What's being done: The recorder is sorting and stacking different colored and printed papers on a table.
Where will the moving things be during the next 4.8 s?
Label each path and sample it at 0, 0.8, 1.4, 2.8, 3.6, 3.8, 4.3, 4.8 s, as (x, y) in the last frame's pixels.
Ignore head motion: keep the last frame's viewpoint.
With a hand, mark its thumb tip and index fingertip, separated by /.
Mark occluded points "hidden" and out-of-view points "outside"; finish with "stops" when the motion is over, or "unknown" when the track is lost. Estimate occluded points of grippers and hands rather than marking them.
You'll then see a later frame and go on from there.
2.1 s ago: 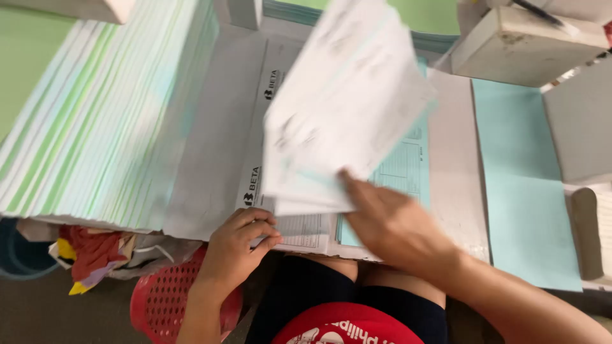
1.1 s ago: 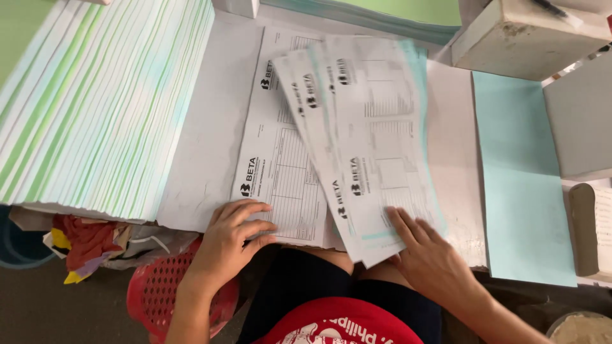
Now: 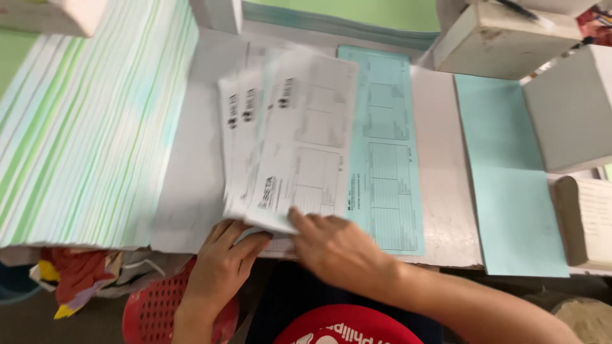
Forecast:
bundle of white and blue printed forms: (292, 139) (360, 161) (371, 139) (340, 163) (369, 153) (369, 151) (390, 123) (313, 137)
left hand: (260, 246)/(263, 236) (260, 253)/(264, 239) (256, 249)/(252, 245) (244, 259)/(247, 245) (249, 245)/(236, 245) (251, 244)/(241, 240) (254, 250)/(248, 244) (256, 248)/(224, 209)
right hand: (299, 236)/(296, 223) (390, 270)/(385, 251) (396, 240)/(400, 225) (382, 264)/(387, 251) (385, 257)/(388, 250) (396, 246)/(396, 240) (419, 162)/(391, 142) (315, 222)/(308, 219)

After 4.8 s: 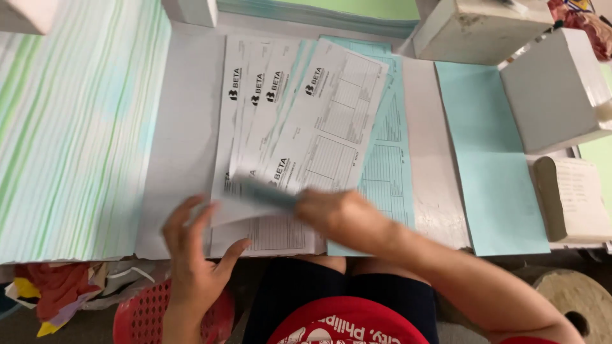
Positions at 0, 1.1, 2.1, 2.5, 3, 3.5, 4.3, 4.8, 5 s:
bundle of white and blue printed forms: (301, 124) (362, 132) (272, 118) (336, 153) (364, 134) (367, 110) (387, 65) (404, 133) (372, 132)
left hand: (250, 242)/(214, 205) (254, 244)/(239, 238) (253, 230)/(223, 200) (258, 249)/(254, 218) (253, 243)/(248, 214) (285, 210)/(257, 153) (213, 137)/(171, 105) (226, 172)/(146, 122) (255, 195)/(192, 144)
right hand: (309, 211)/(302, 209) (394, 217)/(406, 214) (322, 181)/(315, 180) (384, 265)/(392, 252) (379, 229)/(382, 227) (398, 119)/(336, 110) (520, 175)/(537, 167) (512, 207)/(552, 190) (441, 196)/(454, 189)

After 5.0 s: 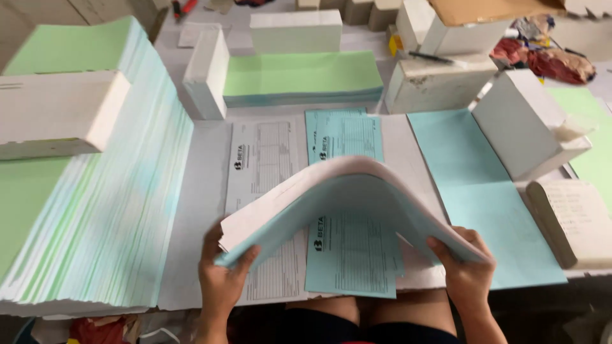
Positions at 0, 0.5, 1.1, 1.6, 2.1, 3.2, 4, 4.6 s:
bundle of white and blue printed forms: (352, 191) (349, 187) (348, 204) (353, 207) (329, 197) (348, 231) (319, 213) (322, 211)
left hand: (260, 249)/(213, 213) (253, 237)/(208, 216) (260, 227)/(224, 202) (242, 240)/(223, 217) (250, 245)/(243, 225) (255, 236)/(251, 214) (258, 236)/(226, 201) (248, 228)/(207, 205)
right hand: (431, 242)/(443, 235) (445, 245)/(477, 226) (429, 241)/(448, 203) (443, 248)/(484, 209) (423, 250)/(440, 229) (429, 238)/(438, 228) (441, 262)/(458, 234) (435, 262)/(450, 237)

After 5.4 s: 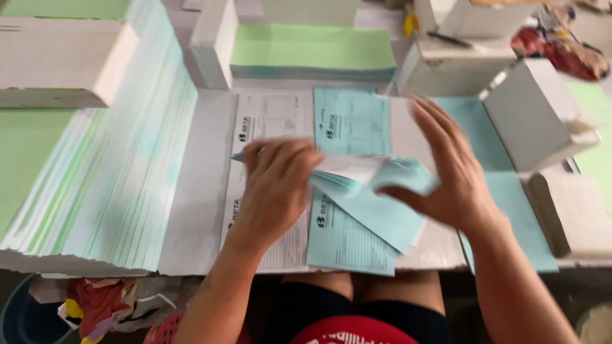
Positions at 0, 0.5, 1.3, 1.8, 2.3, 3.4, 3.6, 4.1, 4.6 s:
bundle of white and blue printed forms: (359, 191) (418, 105) (452, 25) (441, 53) (428, 54) (454, 129) (478, 167) (475, 174) (459, 169)
left hand: (302, 167)/(315, 156) (385, 48)/(378, 21) (351, 95)/(342, 60) (360, 152)/(341, 116) (334, 133)/(330, 100) (412, 183)/(401, 159) (444, 183)/(437, 168) (460, 183)/(441, 171) (362, 194)/(366, 180)
right hand: (388, 178)/(415, 114) (531, 25)/(546, 6) (433, 92)/(419, 87) (400, 153)/(434, 128) (450, 128)/(443, 113) (497, 178)/(521, 163) (541, 204)/(587, 189) (507, 248)/(511, 236) (433, 228)/(438, 213)

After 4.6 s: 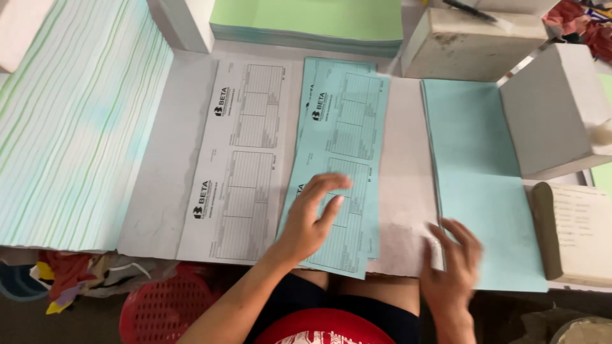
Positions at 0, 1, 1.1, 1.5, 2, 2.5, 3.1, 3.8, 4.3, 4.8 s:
bundle of white and blue printed forms: hidden (240, 164) (233, 165) (227, 152) (333, 165) (350, 155) (320, 137) (235, 147) (346, 164) (352, 158)
left hand: (342, 199)/(349, 182) (175, 221)/(182, 214) (171, 226)/(176, 219) (223, 267)/(218, 239) (223, 253)/(219, 250) (223, 251)/(216, 247) (227, 245)/(221, 242) (245, 265)/(239, 238) (228, 255)/(229, 248) (223, 252)/(218, 249)
right hand: (422, 240)/(430, 224) (240, 264)/(232, 243) (233, 257)/(233, 241) (278, 193)/(274, 180) (342, 276)/(349, 250) (367, 250)/(363, 242) (349, 183)/(336, 157) (300, 211)/(275, 203) (363, 269)/(362, 264) (386, 224)/(402, 205)

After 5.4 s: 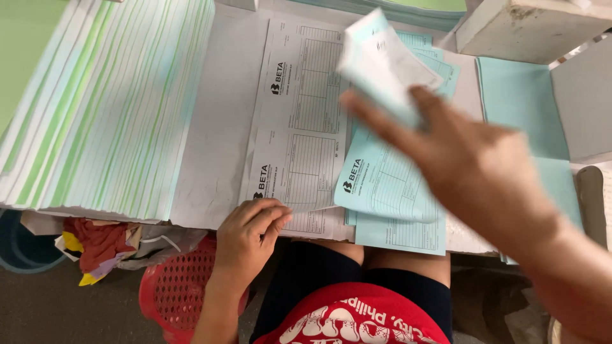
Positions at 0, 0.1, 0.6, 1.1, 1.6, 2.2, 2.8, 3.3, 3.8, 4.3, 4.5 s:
bundle of white and blue printed forms: (397, 105) (350, 97) (331, 103) (393, 142) (425, 133) (312, 111) (388, 150) (394, 147) (379, 108) (328, 92) (392, 161)
left hand: (288, 218)/(284, 212) (286, 214)/(283, 208) (307, 231)/(292, 200) (280, 231)/(283, 218) (282, 230)/(276, 224) (297, 221)/(289, 210) (279, 224)/(277, 220) (288, 228)/(276, 222) (292, 221)/(285, 216) (299, 261)/(297, 220) (287, 245)/(289, 225)
right hand: (415, 125)/(363, 106) (350, 179)/(326, 160) (375, 165)/(353, 142) (418, 255)/(416, 249) (452, 187)/(452, 158) (335, 197)/(328, 191) (428, 262)/(427, 256) (435, 225)/(444, 211) (392, 185)/(392, 159) (383, 158)/(372, 140) (416, 250)/(410, 245)

